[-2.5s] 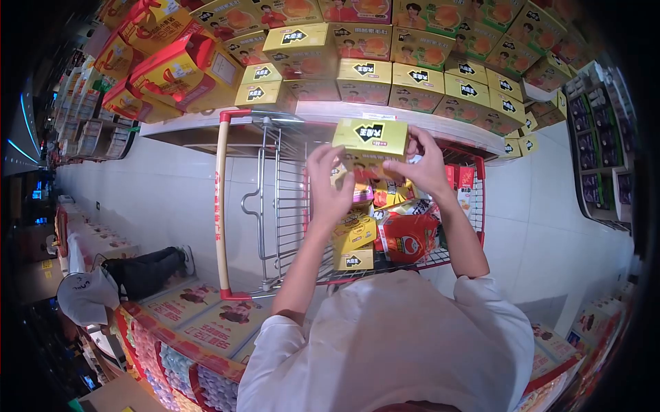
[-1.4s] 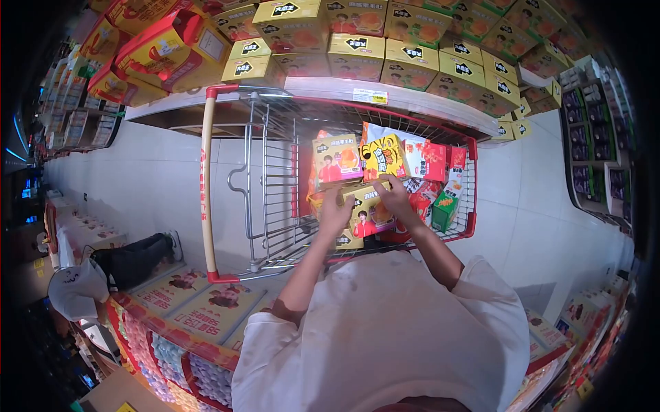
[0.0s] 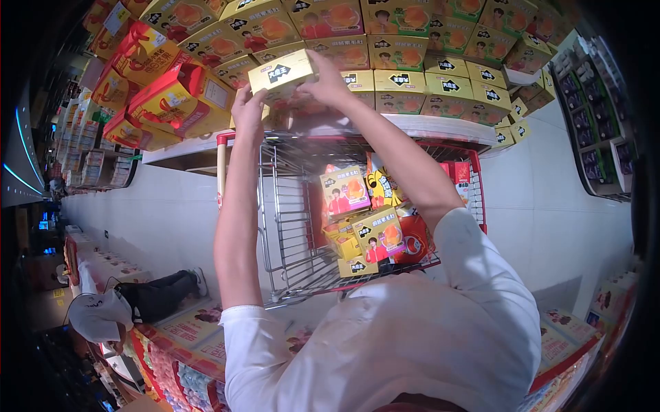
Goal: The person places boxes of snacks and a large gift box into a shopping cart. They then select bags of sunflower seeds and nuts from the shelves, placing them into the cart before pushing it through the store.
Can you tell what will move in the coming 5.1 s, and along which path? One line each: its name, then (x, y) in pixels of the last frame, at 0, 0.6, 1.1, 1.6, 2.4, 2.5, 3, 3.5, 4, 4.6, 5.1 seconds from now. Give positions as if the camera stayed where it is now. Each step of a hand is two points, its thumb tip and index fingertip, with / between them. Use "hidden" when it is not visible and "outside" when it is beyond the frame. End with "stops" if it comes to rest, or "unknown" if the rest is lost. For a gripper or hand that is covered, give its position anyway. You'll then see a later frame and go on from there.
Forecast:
gold snack box: (283, 78) (339, 128) (357, 154) (381, 165) (388, 177) stops
red-trimmed wire shopping cart: (351, 214) (351, 214) (351, 214) (351, 214) (351, 214) (351, 214) (351, 214) (357, 218) (361, 213) (349, 216) (329, 234)
left hand: (264, 87)/(256, 80) (308, 127)/(302, 106) (322, 155)/(324, 138) (342, 195)/(338, 185) (359, 241)/(351, 234) (357, 243)/(351, 239) (344, 254)/(343, 252) (354, 261)/(351, 257) (359, 266)/(355, 262) (260, 290)/(250, 286) (254, 293)/(249, 288)
right hand: (298, 88)/(310, 50) (362, 105)/(358, 108) (383, 145)/(377, 140) (403, 162)/(404, 164) (396, 201)/(407, 185) (396, 210)/(405, 191) (389, 250)/(392, 237) (395, 222)/(396, 212) (391, 258)/(392, 252) (391, 276)/(402, 269) (368, 285)/(376, 278)

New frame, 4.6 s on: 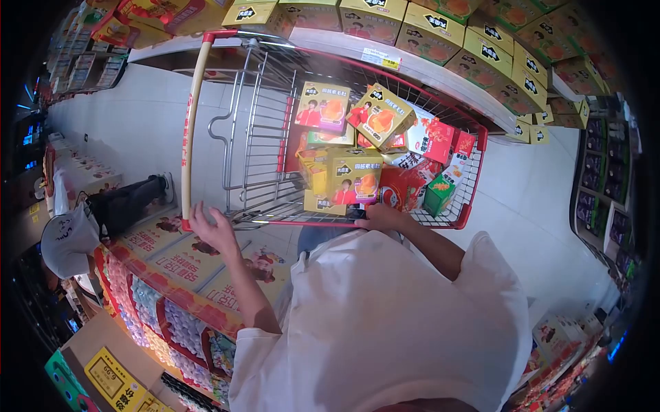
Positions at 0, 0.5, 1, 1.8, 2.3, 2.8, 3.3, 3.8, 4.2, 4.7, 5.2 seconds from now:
red-trimmed wire shopping cart: (330, 144) (301, 160) (287, 176) (255, 176) (222, 162) (198, 143) (174, 130) (156, 127) (160, 128) (175, 118) (184, 117)
left hand: (212, 207)/(202, 202) (206, 209)/(202, 204) (196, 212)/(195, 208) (169, 221)/(170, 217) (147, 214)/(148, 209) (127, 199)/(127, 195) (109, 180)/(110, 176) (101, 172)/(101, 168) (102, 171)/(102, 169) (103, 166)/(104, 164) (105, 165)/(107, 164)
right hand: (358, 223)/(372, 219) (331, 225)/(342, 221) (317, 229)/(330, 227) (275, 237)/(286, 233) (237, 229)/(247, 227) (204, 212)/(213, 211) (168, 190)/(172, 189) (146, 176)/(154, 174) (150, 177)/(155, 176) (153, 171)/(157, 168) (157, 171)/(161, 168)

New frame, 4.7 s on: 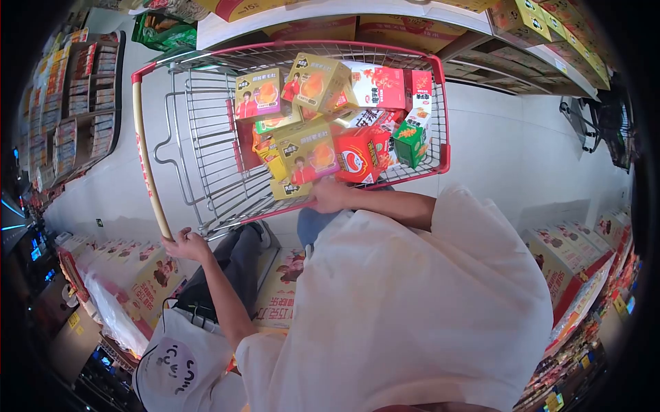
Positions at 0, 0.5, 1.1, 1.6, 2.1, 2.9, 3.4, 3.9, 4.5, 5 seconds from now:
red-trimmed wire shopping cart: (294, 129) (302, 126) (289, 127) (281, 127) (271, 132) stops
large yellow and red gift box: hidden hidden outside outside outside outside outside (404, 69) (353, 99) (369, 98)
left hand: (187, 235)/(188, 231) (191, 233)/(193, 230) (179, 237)/(181, 232) (176, 235)/(166, 227) (185, 65)/(168, 53) outside outside (368, 182)/(244, 107) (294, 107)/(266, 105) (321, 121)/(276, 98)
right hand: (316, 207)/(316, 201) (325, 204)/(326, 198) (311, 212)/(310, 205) (296, 213)/(301, 201) outside outside outside (523, 4)/outside (390, 39)/(400, 31) (430, 123)/(415, 127)

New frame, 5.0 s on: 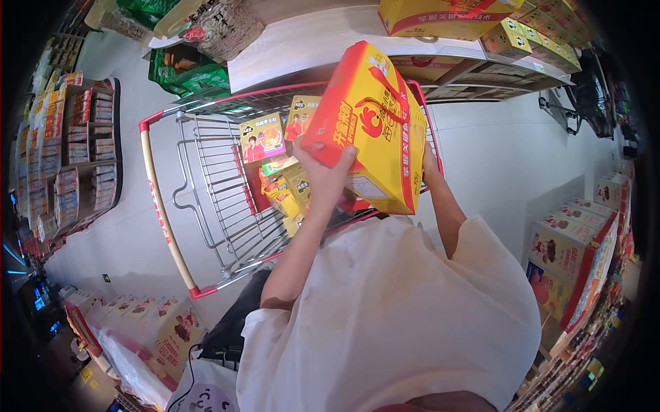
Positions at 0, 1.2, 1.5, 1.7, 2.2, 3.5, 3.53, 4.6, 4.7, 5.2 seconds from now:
red-trimmed wire shopping cart: (284, 175) (281, 176) (279, 180) (277, 180) (283, 182) (270, 179) (271, 178) (245, 174) (251, 173) (204, 167)
large yellow and red gift box: (371, 129) (388, 128) stops
left hand: (351, 149)/(307, 134) (203, 281)/(196, 275) (207, 289)/(202, 282) (207, 288)/(203, 282) (215, 283)/(213, 277) (179, 288)/(180, 286) (178, 287)/(179, 286) (149, 267)/(156, 268) (139, 261)/(145, 260) (95, 204)/(97, 197)
right hand: (426, 140)/(413, 147) (319, 253)/(318, 238) (322, 251)/(320, 240) (323, 250)/(321, 238) (335, 239)/(329, 231) (312, 250)/(310, 245) (313, 249)/(311, 244) (280, 239)/(282, 220) (232, 236)/(238, 224) (129, 227)/(140, 231)

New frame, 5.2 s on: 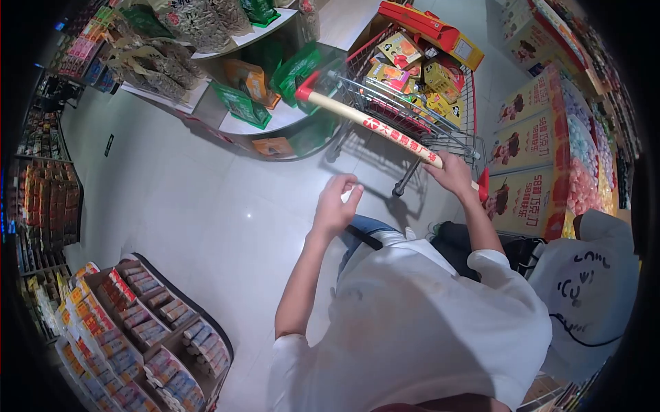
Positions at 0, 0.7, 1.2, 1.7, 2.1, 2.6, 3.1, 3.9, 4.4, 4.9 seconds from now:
red-trimmed wire shopping cart: (407, 95) (410, 118) (395, 166) (375, 204) (350, 227) (307, 238) (280, 224) (229, 198) (213, 180) (212, 185)
left hand: (359, 189)/(353, 180) (287, 169)/(291, 138) (237, 243)/(240, 227) (214, 286)/(211, 274) (192, 296)/(189, 290) (152, 284)/(150, 279) (136, 274)/(131, 260) (116, 294)/(121, 292) (103, 276)/(109, 278) (124, 270)/(125, 268)
right hand: (425, 168)/(436, 161) (410, 211)/(418, 209) (355, 296)/(364, 299) (301, 347)/(309, 349) (263, 364)/(270, 363) (201, 354)/(209, 353) (163, 334)/(172, 328) (139, 317)/(131, 305) (200, 279)/(199, 267) (200, 284)/(195, 272)

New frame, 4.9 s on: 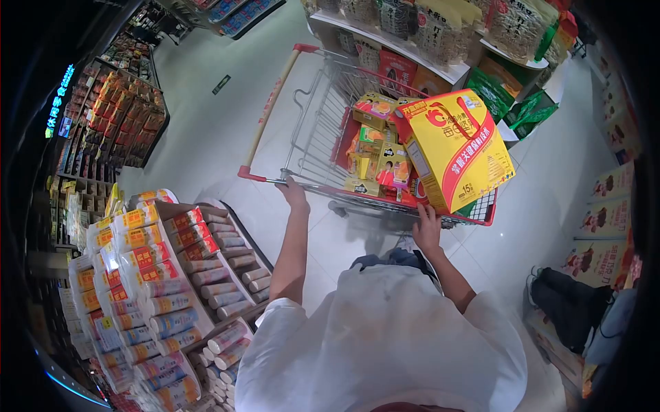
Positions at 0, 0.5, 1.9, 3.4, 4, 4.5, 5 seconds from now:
red-trimmed wire shopping cart: (376, 144) (354, 151) (329, 124) (329, 124) (351, 136) (345, 140) (345, 140)
large yellow and red gift box: (456, 149) (456, 149) (437, 118) (265, 82) (278, 91) stops
green sunflower seed bag: (489, 93) (489, 93) (489, 93) (489, 93) (481, 92) (481, 107) (452, 130)
left hand: (287, 176)/(277, 178) (264, 160)/(266, 159) (383, 77)/(377, 81) (209, 66)/(201, 65) (332, 83)/(313, 87) (410, 104)/(402, 103) (451, 93)/(442, 85)
right hand: (417, 220)/(420, 204) (400, 217)/(402, 190) (475, 119)/(497, 130) (267, 82)/(274, 79) (497, 70)/(513, 59) (516, 73)/(517, 71) (487, 59)/(487, 54)

